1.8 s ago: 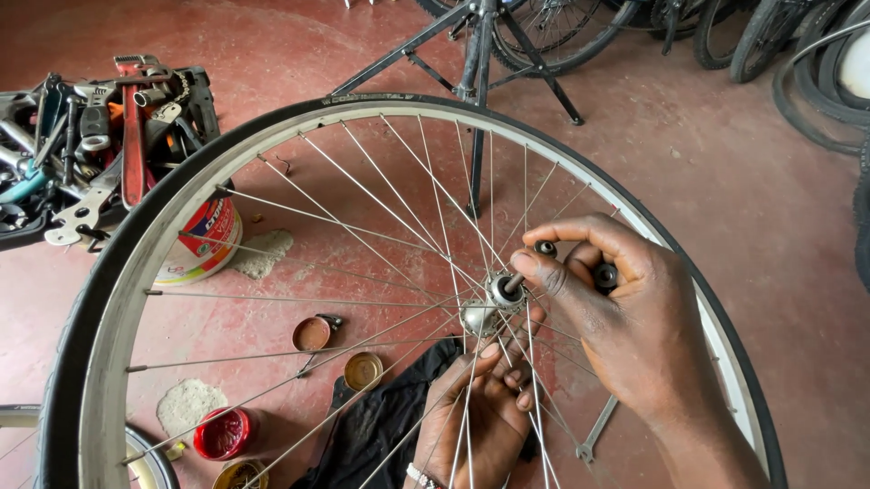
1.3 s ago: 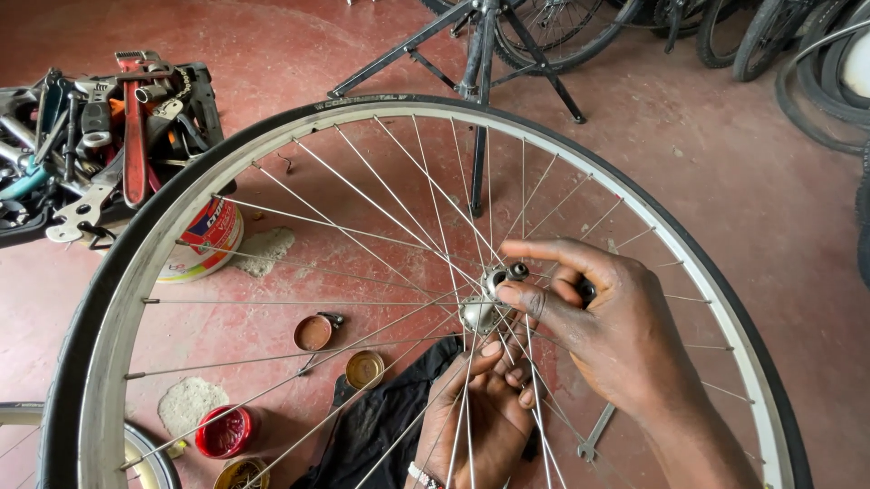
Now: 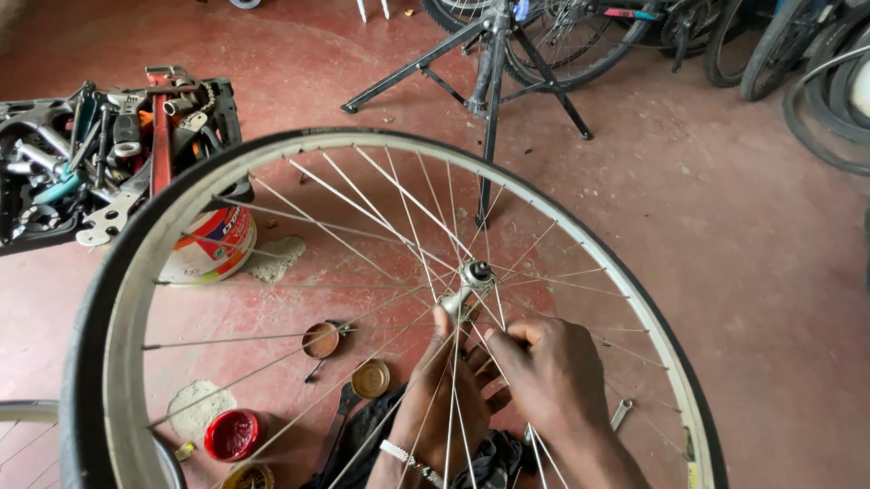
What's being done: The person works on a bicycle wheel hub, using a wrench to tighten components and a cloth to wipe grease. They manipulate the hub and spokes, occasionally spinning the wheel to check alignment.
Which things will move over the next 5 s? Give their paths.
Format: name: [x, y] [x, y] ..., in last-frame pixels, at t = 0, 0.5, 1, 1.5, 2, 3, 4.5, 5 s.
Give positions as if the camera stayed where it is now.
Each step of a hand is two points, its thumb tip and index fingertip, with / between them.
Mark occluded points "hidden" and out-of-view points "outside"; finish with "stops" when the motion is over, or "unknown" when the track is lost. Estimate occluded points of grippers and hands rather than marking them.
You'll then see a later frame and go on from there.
silver-rimmed bicycle wheel with black tire: [465, 291] [530, 288] [505, 296] [484, 316] [449, 324] [441, 317] [436, 312] [437, 310]
dark steel hub axle: [480, 270] [542, 271] hidden hidden hidden [470, 309] [471, 299] [473, 296]
left hand: [440, 315]/[490, 310] [209, 319]/[223, 321] [492, 341]/[487, 265] [466, 337]/[464, 285] [416, 333]/[398, 296] [407, 338]/[415, 327] [425, 322]/[415, 311] [426, 321]/[414, 310]
right hand: [489, 337]/[496, 371] [555, 328]/[573, 360] [523, 333]/[531, 352] [506, 356]/[514, 367] [780, 186]/[737, 225] [531, 286]/[479, 302] [534, 270]/[484, 296] [526, 265]/[482, 298]

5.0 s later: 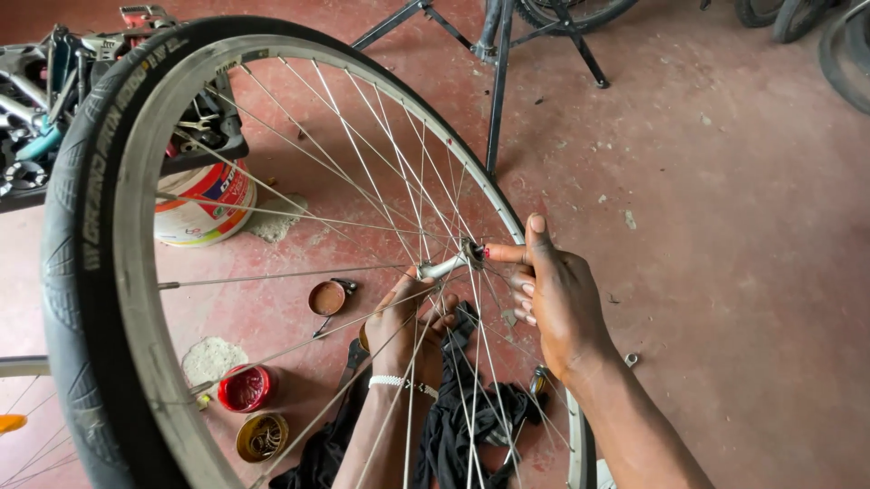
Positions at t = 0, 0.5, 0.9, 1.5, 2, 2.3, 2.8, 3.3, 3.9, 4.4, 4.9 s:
silver-rimmed bicycle wheel with black tire: [438, 268] [436, 252] [161, 247] outside outside [2, 379] outside outside outside [387, 286] [413, 287]
dark steel hub axle: [477, 253] [475, 231] [215, 221] outside outside [26, 361] [20, 362] outside outside [428, 250] [441, 259]
small black rag: [500, 412] [500, 412] [500, 412] [500, 412] [500, 412] [500, 412] [500, 412] [492, 393] [537, 294] [536, 308] [559, 321]
left hand: [426, 279]/[414, 268] [407, 269]/[409, 253] [83, 281]/[124, 253] outside outside outside outside outside outside [342, 308]/[360, 316] [374, 313]/[375, 322]
right hand: [536, 217]/[486, 255] [724, 172]/[660, 199] [604, 253]/[571, 263] [249, 382]/[231, 370] [240, 376]/[227, 362] [239, 361]/[244, 364] [343, 394]/[365, 371] [510, 371]/[521, 382] [722, 287]/[715, 163] [551, 243]/[565, 208] [648, 307]/[619, 231]

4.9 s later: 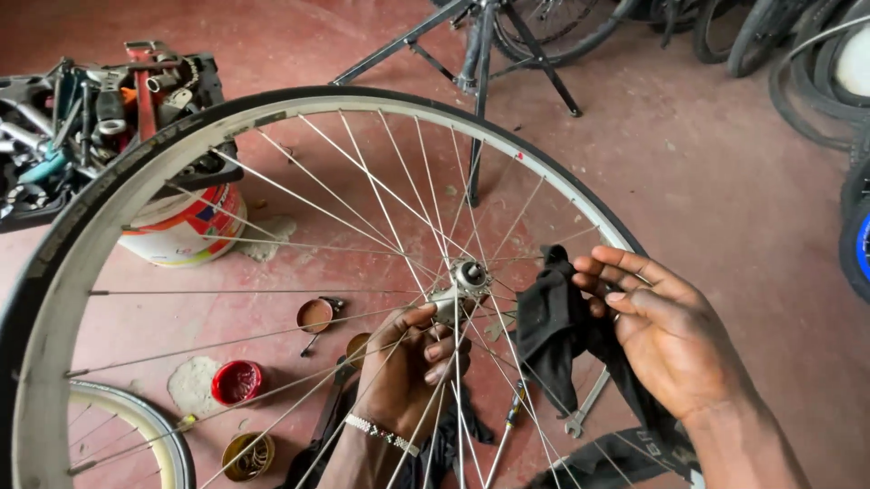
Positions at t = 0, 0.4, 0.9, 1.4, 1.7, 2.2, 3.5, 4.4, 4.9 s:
silver-rimmed bicycle wheel with black tire: [451, 293] [447, 296] [454, 292] [453, 284] [445, 282] [439, 280] stops
dark steel hub axle: [472, 273] [460, 275] [467, 270] [471, 261] [469, 257] [461, 253] [467, 257] stops
dark metal cone nut: [608, 289] [611, 301] [596, 270] [579, 235] [543, 234] [487, 233] [465, 253] [455, 255] [466, 251]
small black rag: [555, 326] [544, 326] [540, 320] [548, 311] [529, 322] [522, 319] [522, 328] [521, 319] [524, 328]
left hand: [423, 312]/[425, 319] [422, 316]/[470, 296] [428, 313]/[472, 294] [425, 306]/[426, 309] [420, 298]/[449, 290] [414, 298]/[444, 284] [416, 302]/[442, 289] [409, 302]/[442, 285] [410, 298]/[423, 301]
right hand: [617, 302]/[597, 253] [630, 268]/[594, 258] [532, 323]/[562, 319] [585, 248]/[565, 227] [535, 189]/[504, 211] [498, 237]/[483, 230] [477, 264]/[461, 248] [462, 260]/[460, 238] [462, 271]/[452, 240]

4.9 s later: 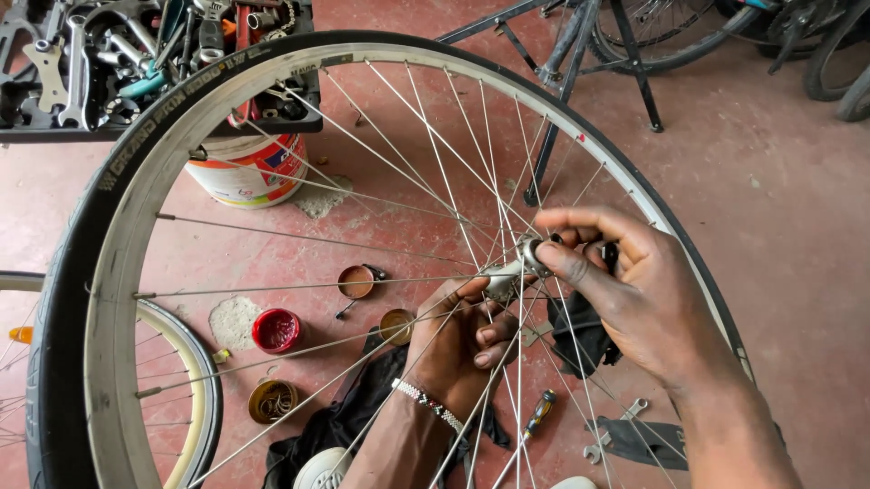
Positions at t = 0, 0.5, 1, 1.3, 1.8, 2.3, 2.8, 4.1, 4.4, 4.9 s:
left hand: [474, 280]/[486, 287] [474, 281]/[479, 287] [476, 284]/[476, 296] [475, 284]/[492, 288] [474, 277]/[478, 291] [471, 280]/[499, 282] [470, 279]/[493, 280] [469, 279]/[477, 286] [465, 278]/[468, 291] [465, 275]/[492, 278]
right hand: [544, 262]/[537, 228] [547, 265]/[539, 239] [534, 263]/[549, 264] [544, 266]/[543, 251] [535, 244]/[561, 261] [538, 264]/[547, 230] [536, 267]/[533, 240] [534, 269]/[538, 238] [520, 257]/[545, 248] [535, 272]/[544, 238]

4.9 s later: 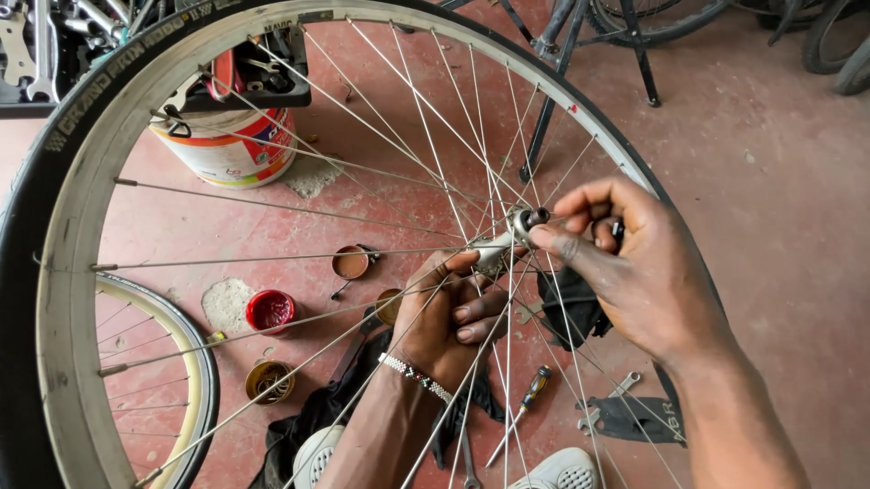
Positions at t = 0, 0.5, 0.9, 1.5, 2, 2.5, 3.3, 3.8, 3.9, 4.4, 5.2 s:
silver-rimmed bicycle wheel with black tire: [498, 244] [508, 251] [511, 250] [513, 251] [506, 250] [509, 249] [506, 249] [510, 244] [509, 245] [515, 246] [527, 242]
dark metal cone nut: [540, 216] hidden hidden hidden hidden hidden hidden [550, 226] [550, 227] [554, 229] [562, 232]
small black rag: [571, 310] [564, 322] [559, 320] [558, 321] [558, 318] [562, 324] [564, 319] [569, 311] [577, 316] [612, 323] [632, 322]
left hand: [465, 253]/[493, 256] [474, 259]/[487, 261] [475, 257]/[469, 278] [473, 262]/[477, 270] [472, 258]/[474, 267] [473, 260]/[476, 271] [470, 258]/[480, 264] [472, 253]/[475, 262] [472, 252]/[475, 263] [480, 253]/[502, 253] [489, 246]/[512, 249]
right hand: [539, 249]/[548, 214] [539, 212]/[567, 253] [550, 223]/[567, 234] [547, 215]/[571, 255] [536, 214]/[577, 262] [549, 229]/[567, 251] [538, 218]/[558, 237] [561, 231]/[576, 235] [561, 226]/[579, 227] [560, 217]/[568, 225] [551, 199]/[610, 260]

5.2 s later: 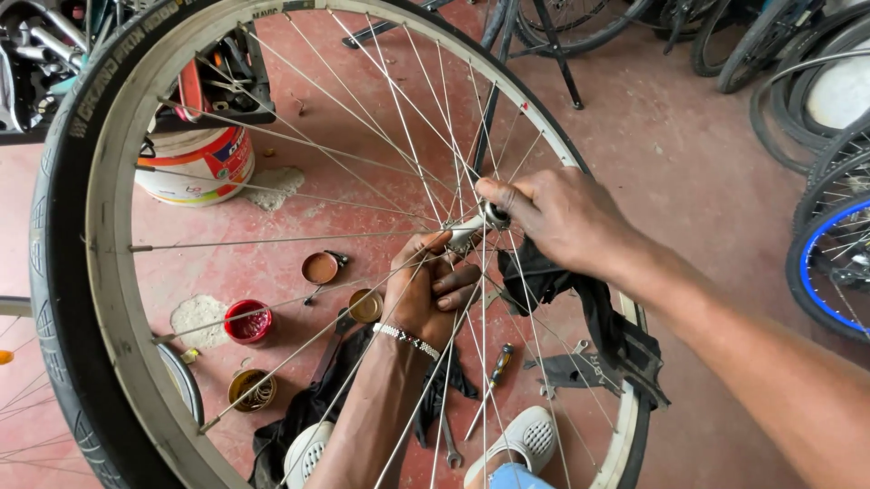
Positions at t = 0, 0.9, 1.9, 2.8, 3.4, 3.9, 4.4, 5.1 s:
silver-rimmed bicycle wheel with black tire: [472, 228] [465, 224] [460, 232] [453, 236] [457, 242] [448, 233] [453, 241] [460, 240]
dark metal cone nut: [498, 215] [499, 209] hidden [466, 208] [472, 216] hidden hidden [483, 216]
small black rag: [557, 283] [534, 283] [541, 286] [543, 283] [555, 280] [542, 282] [566, 278] [566, 282]
left hand: [440, 234]/[460, 235] [437, 233]/[440, 242] [442, 242]/[469, 229] [444, 238]/[440, 249] [444, 242]/[444, 249] [440, 235]/[437, 244] [446, 243]/[443, 251] [448, 254]/[467, 236]
right hand: [487, 187]/[538, 236] [509, 218]/[511, 213] [500, 202]/[488, 195] [483, 205]/[467, 184] [449, 180]/[497, 220] [469, 204]/[496, 216] [481, 212]/[471, 200] [469, 191]/[528, 234]

